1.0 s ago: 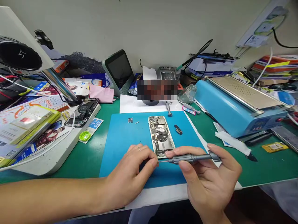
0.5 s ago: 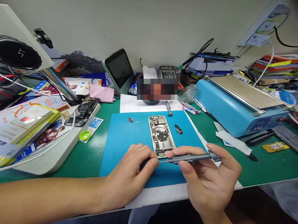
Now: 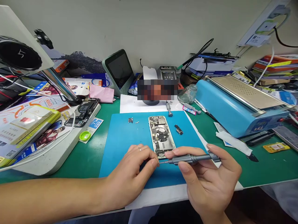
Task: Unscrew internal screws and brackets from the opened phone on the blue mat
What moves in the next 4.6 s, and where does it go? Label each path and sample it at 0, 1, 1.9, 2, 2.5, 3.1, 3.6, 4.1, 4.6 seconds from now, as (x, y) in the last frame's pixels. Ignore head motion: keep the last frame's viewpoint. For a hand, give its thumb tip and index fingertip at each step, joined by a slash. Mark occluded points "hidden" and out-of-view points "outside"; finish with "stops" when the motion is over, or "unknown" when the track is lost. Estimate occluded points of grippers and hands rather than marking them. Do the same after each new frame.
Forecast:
gray precision screwdriver: (192, 159) (191, 157) (191, 157) (191, 157) (191, 157) (204, 133) (190, 136) (188, 137) (189, 138)
left hand: (157, 158)/(155, 170) (157, 159)/(157, 170) (158, 163)/(158, 170) (158, 163)/(158, 171) (158, 163)/(158, 171) (160, 186)/(164, 173) (161, 195)/(166, 158) stops
right hand: (179, 161)/(209, 146) (179, 160)/(207, 144) (180, 160)/(208, 145) (179, 159)/(207, 145) (179, 159)/(207, 144) (187, 137)/(214, 119) (181, 141)/(197, 122) (180, 142)/(193, 123) (179, 143)/(197, 124)

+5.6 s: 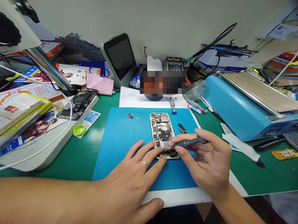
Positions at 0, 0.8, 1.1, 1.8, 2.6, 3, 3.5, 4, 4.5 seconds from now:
gray precision screwdriver: (186, 143) (183, 143) (182, 143) (176, 147) (174, 146) stops
right hand: (178, 147)/(194, 128) (176, 147)/(186, 130) (174, 146)/(186, 129) (180, 152)/(187, 137) (177, 152)/(182, 135) (180, 151)/(181, 134) (178, 151)/(180, 134) (175, 151)/(181, 135) (177, 150)/(180, 137)

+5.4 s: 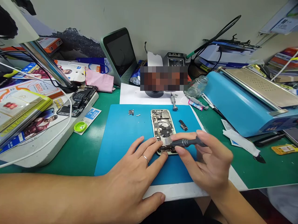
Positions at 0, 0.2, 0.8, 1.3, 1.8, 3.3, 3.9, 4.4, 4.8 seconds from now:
gray precision screwdriver: (184, 142) (190, 143) (182, 145) (182, 143) (185, 143) (193, 144) (202, 134) (192, 124) (190, 129)
left hand: (161, 193)/(170, 155) (161, 193)/(170, 156) (161, 194)/(170, 154) (160, 192)/(170, 155) (161, 194)/(169, 156) (162, 186)/(175, 159) (158, 158)/(163, 147) (156, 139)/(160, 145) (157, 139)/(156, 149)
right hand: (178, 147)/(197, 131) (180, 145)/(199, 129) (174, 149)/(189, 135) (175, 148)/(188, 136) (175, 147)/(193, 134) (179, 147)/(208, 135) (192, 135)/(228, 119) (183, 127)/(212, 108) (181, 132)/(210, 111)

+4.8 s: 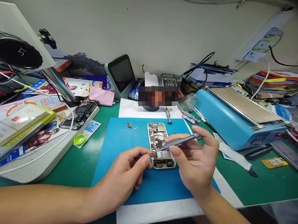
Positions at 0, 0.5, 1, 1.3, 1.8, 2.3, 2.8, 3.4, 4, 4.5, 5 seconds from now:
gray precision screwdriver: (179, 142) (177, 145) (177, 146) (177, 146) (177, 145) (177, 145) (186, 143) (177, 143) (171, 145) (167, 147) (165, 148)
left hand: (151, 152)/(151, 163) (152, 153)/(151, 166) (153, 153)/(151, 167) (153, 154)/(152, 168) (152, 155)/(153, 166) (152, 156)/(153, 167) (154, 168)/(157, 170) outside/(162, 170) outside/(160, 169) stops
right hand: (172, 145)/(193, 128) (169, 148)/(189, 131) (169, 149)/(188, 130) (168, 148)/(188, 130) (169, 148)/(188, 130) (169, 148)/(187, 130) (176, 146)/(200, 129) (169, 148)/(185, 130) (164, 150)/(174, 131) (161, 151)/(167, 133) (160, 152)/(165, 134)

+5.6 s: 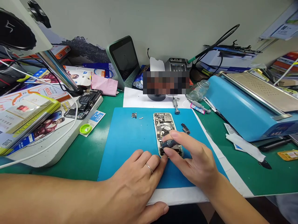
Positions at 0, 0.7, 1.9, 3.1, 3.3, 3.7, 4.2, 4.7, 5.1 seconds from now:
gray precision screwdriver: (169, 144) (173, 140) (173, 141) (171, 143) (171, 144) (171, 144) (236, 125) (203, 122) (203, 123)
left hand: (169, 209)/(166, 162) (171, 209)/(167, 161) (170, 209)/(167, 161) (169, 211)/(166, 162) (169, 210)/(164, 165) (169, 210)/(165, 164) (165, 203)/(169, 160) (164, 203)/(173, 162) (163, 203)/(171, 162)
right hand: (167, 147)/(168, 134) (174, 144)/(168, 130) (172, 145)/(170, 133) (169, 144)/(165, 138) (169, 147)/(165, 138) (169, 147)/(165, 138) (227, 124)/(270, 102) (204, 121)/(194, 123) (207, 123)/(191, 121)

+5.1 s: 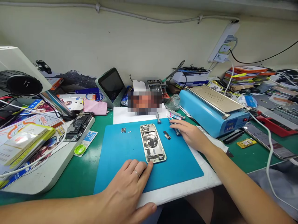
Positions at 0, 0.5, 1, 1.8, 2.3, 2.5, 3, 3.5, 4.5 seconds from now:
small black phone module: (167, 135) (166, 134) (165, 134) (159, 145) (159, 153) (159, 154) (159, 156) stops
left hand: (152, 202)/(155, 165) (153, 205)/(154, 164) (152, 203)/(154, 165) (154, 201)/(159, 163) (154, 202)/(160, 164) (156, 203)/(160, 164) (161, 200)/(163, 159) (158, 201)/(163, 159) (157, 200)/(163, 159)
right hand: (180, 127)/(169, 127) (167, 136)/(167, 135) (169, 136)/(166, 134) (161, 157)/(158, 154) (163, 156)/(158, 155) (162, 156)/(158, 157) (163, 156)/(159, 157) (163, 156)/(159, 157) (174, 127)/(170, 122)

